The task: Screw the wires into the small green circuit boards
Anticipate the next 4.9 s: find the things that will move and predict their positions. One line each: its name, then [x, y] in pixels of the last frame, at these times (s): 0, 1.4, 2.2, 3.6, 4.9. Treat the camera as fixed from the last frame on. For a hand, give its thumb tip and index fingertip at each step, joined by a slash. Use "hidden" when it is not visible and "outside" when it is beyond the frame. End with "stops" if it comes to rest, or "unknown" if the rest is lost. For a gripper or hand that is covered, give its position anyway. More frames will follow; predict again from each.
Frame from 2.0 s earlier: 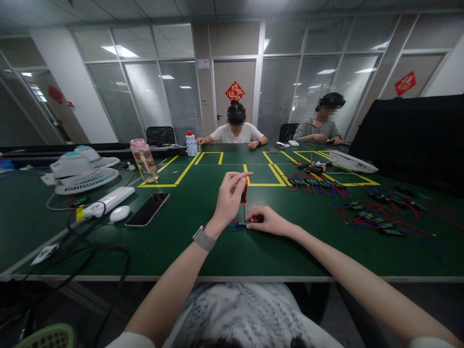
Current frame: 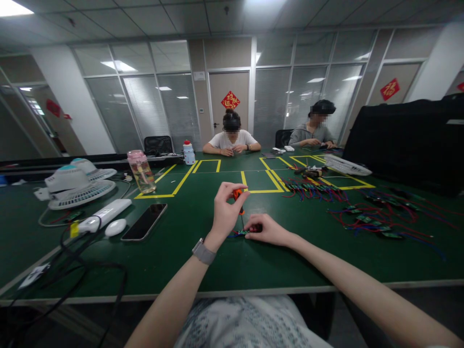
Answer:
small green circuit board with wires: [242, 234] [243, 226] stops
left hand: [247, 192]/[248, 186] [238, 187]/[241, 182] [239, 188]/[244, 178] stops
right hand: [245, 238]/[245, 233] [247, 227]/[244, 224] stops

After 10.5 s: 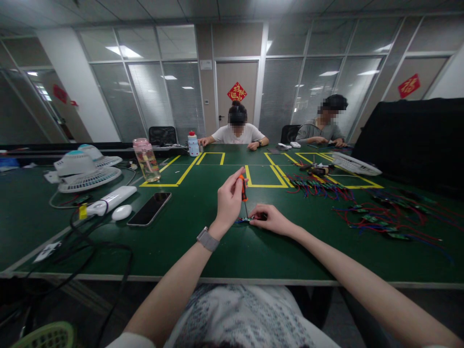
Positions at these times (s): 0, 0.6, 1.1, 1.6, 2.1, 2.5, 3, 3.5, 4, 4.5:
orange-handled screwdriver: [244, 193] [242, 194] [246, 194] [246, 196] [245, 197] [246, 195] [245, 195] [242, 195] [221, 184] [235, 210]
left hand: [242, 180]/[245, 168] [239, 179]/[243, 167] [245, 181]/[250, 170] [249, 182]/[251, 174] [250, 183]/[251, 174] [245, 182]/[249, 170] [246, 182]/[247, 171] [243, 182]/[241, 170] [227, 175]/[226, 164] [248, 222]/[254, 207]

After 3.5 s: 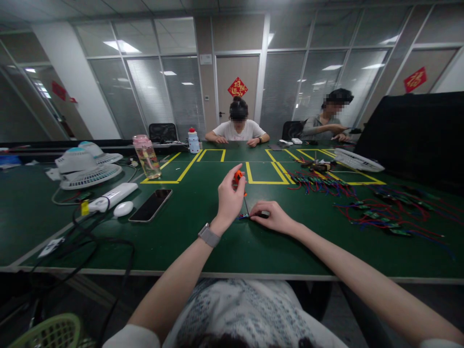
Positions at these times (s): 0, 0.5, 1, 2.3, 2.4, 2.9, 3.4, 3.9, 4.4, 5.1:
orange-handled screwdriver: [243, 191] [222, 181] [236, 207] [233, 204] [230, 201] [226, 210] [233, 211] [237, 210] [225, 198] [225, 198]
small green circuit board with wires: [246, 217] [245, 215] [248, 215] [250, 212] [249, 211] [252, 216] [257, 214] [259, 212] [257, 213] [336, 220]
left hand: [243, 178]/[242, 166] [227, 171]/[227, 161] [249, 218]/[254, 203] [245, 214]/[252, 197] [245, 209]/[250, 193] [246, 219]/[244, 215] [252, 215]/[252, 213] [253, 210]/[256, 208] [241, 189]/[244, 189] [241, 190]/[244, 190]
right hand: [252, 218]/[251, 219] [251, 218]/[250, 219] [251, 217]/[249, 220] [256, 209]/[253, 211] [257, 208]/[255, 209] [263, 204]/[261, 205] [263, 206]/[262, 207] [265, 204]/[262, 205] [261, 211]/[257, 213] [339, 220]/[337, 221]

